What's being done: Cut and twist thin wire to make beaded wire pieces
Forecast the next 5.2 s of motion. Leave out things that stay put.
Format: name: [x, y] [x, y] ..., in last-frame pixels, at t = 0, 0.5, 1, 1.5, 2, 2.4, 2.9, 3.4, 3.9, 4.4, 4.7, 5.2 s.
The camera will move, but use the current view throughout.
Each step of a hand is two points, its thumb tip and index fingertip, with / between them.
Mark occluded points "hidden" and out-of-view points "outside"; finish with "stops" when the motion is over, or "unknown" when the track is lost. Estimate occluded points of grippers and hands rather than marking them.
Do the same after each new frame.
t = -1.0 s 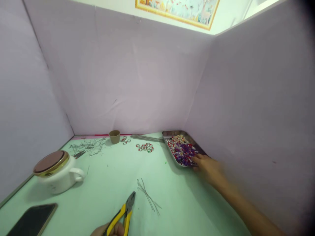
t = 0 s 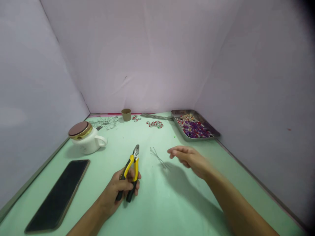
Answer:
yellow and black pliers: [132, 167] [130, 167] [131, 164] [130, 163] [129, 166] [135, 163] [131, 159] [135, 161] [142, 168] [142, 166] [132, 159] [143, 173]
bunch of short cut wires: [159, 159] [160, 155] [183, 149] [185, 151] stops
long thin silver wire: hidden hidden hidden [158, 172] [169, 199] [171, 202] [169, 199] [182, 187] stops
left hand: [132, 187]/[133, 177] [132, 184]/[133, 175] [134, 180]/[134, 173] [135, 183]/[135, 183] [139, 175]/[140, 177] [146, 168]/[145, 169] [143, 167]/[140, 171] [139, 172]/[143, 164] [139, 187]/[145, 175] [138, 185]/[147, 178] [132, 174]/[138, 165] [133, 194]/[145, 180]
right hand: [172, 152]/[167, 152] [167, 157]/[167, 159] [184, 149]/[187, 151] [157, 162]/[150, 172] [153, 169]/[150, 174] [152, 173]/[151, 175] [149, 176]/[149, 181] [164, 159]/[164, 162] stops

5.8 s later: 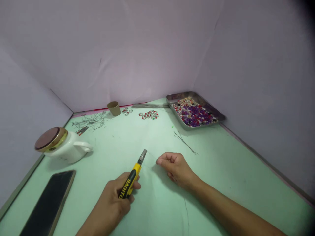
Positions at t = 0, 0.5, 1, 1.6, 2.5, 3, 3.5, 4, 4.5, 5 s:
yellow and black pliers: [133, 175] [132, 179] [136, 180] [136, 179] [118, 214] [116, 235] [116, 229] [117, 226] [119, 225] [104, 211]
long thin silver wire: [181, 190] [181, 191] [185, 181] [184, 181] [174, 214] [175, 223] [179, 219] [178, 218] [177, 216] [183, 228]
left hand: [126, 201]/[138, 185] [119, 209]/[133, 188] [127, 213]/[140, 191] [123, 210]/[139, 193] outside/[126, 232] outside outside outside outside outside/[116, 211]
right hand: [157, 160]/[161, 165] [157, 161]/[161, 167] [161, 163]/[162, 167] [161, 165]/[162, 168] [145, 197]/[151, 193] [145, 202]/[149, 197] [146, 202]/[147, 197] [147, 198]/[148, 195] [148, 196]/[148, 193] [146, 196]/[153, 193]

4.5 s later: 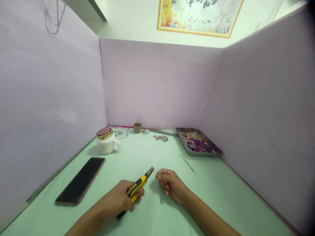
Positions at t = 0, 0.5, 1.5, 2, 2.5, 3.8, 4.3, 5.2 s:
yellow and black pliers: [139, 185] [131, 176] [146, 175] [149, 177] [147, 174] [149, 175] [140, 168] [137, 165]
long thin silver wire: [175, 195] [179, 203] [182, 196] [182, 198] [187, 191] [189, 191] [185, 189] [189, 189]
left hand: [128, 208]/[142, 198] [127, 194]/[136, 180] [141, 194]/[150, 184] [141, 197]/[150, 188] [137, 195]/[147, 188] [139, 197]/[144, 189] [134, 187]/[144, 176] [130, 185]/[142, 174]
right hand: [158, 178]/[157, 177] [157, 175]/[161, 178] [165, 169]/[165, 171] [164, 169]/[165, 172] [166, 170]/[167, 172] [170, 172]/[170, 174] [168, 174]/[169, 177] [181, 184]/[176, 184]

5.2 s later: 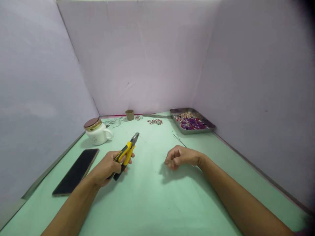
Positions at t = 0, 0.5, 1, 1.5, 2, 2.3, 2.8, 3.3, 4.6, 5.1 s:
yellow and black pliers: [126, 151] [134, 156] [142, 163] [138, 160] [142, 163] [141, 161] [140, 161] [140, 161] [124, 149] [140, 163]
long thin silver wire: [180, 165] [184, 172] [184, 171] [186, 167] [184, 169] [180, 175] [179, 176] [182, 178] [191, 177] [189, 177]
left hand: [120, 171]/[132, 159] [127, 179]/[136, 168] [132, 184]/[138, 177] [128, 180]/[138, 171] [131, 185]/[137, 177] [130, 184]/[136, 175] [130, 183]/[136, 175] [131, 182]/[136, 173] [122, 169]/[129, 156] [129, 187]/[137, 177]
right hand: [172, 162]/[167, 163] [160, 154]/[160, 157] [159, 153]/[163, 157] [162, 154]/[164, 156] [161, 151]/[161, 153] [160, 149]/[160, 151] [159, 150]/[159, 153] [159, 151]/[162, 155] [161, 158]/[162, 159] [161, 154]/[162, 156]

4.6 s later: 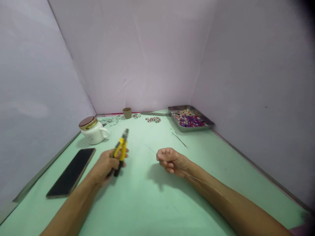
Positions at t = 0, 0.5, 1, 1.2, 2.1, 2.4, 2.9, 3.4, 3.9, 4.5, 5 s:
yellow and black pliers: [121, 149] [137, 163] [139, 163] [109, 146] [142, 159] [145, 165] [142, 167] [141, 162] [142, 163] [140, 162] [140, 162]
long thin silver wire: [190, 176] [188, 176] [187, 175] [186, 175] [177, 149] [177, 155] [172, 156] [170, 154] [173, 160] stops
left hand: [118, 169]/[126, 156] [125, 188]/[134, 178] [126, 183]/[134, 172] [115, 163]/[119, 149] [138, 179]/[140, 169] [143, 186]/[147, 174] [137, 189]/[143, 177] [133, 185]/[145, 173] [131, 184]/[144, 174] [129, 185]/[142, 174] [129, 184]/[134, 174]
right hand: [159, 157]/[160, 158] [159, 153]/[160, 156] [158, 154]/[160, 157] [158, 151]/[160, 154] [168, 136]/[169, 137] [164, 141]/[166, 142] [161, 148]/[161, 149] [160, 145]/[158, 144] [158, 150]/[160, 155] [161, 152]/[161, 156] [159, 152]/[162, 153]

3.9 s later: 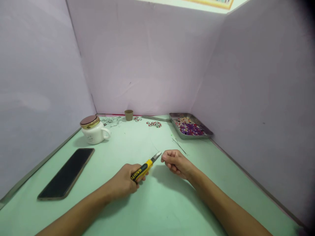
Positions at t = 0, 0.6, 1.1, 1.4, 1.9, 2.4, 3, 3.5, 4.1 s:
yellow and black pliers: [145, 168] [142, 167] [144, 166] [143, 166] [129, 153] [125, 149] [144, 167] [142, 164] [134, 160]
long thin silver wire: [176, 167] [175, 164] [175, 164] [174, 165] [175, 161] [180, 157] [175, 165] [174, 167] [171, 167]
left hand: [133, 188]/[146, 179] [131, 190]/[145, 179] [131, 189]/[138, 179] [133, 187]/[143, 179] [127, 173]/[135, 161] [125, 168]/[125, 160] [131, 189]/[141, 181] [131, 187]/[138, 179] [128, 179]/[131, 169]
right hand: [162, 155]/[162, 161] [165, 158]/[164, 161] [163, 158]/[164, 159] [163, 159]/[165, 160] [164, 157]/[167, 159] [169, 152]/[171, 153] [162, 155]/[167, 157] [162, 154]/[166, 157] [161, 156]/[163, 159]

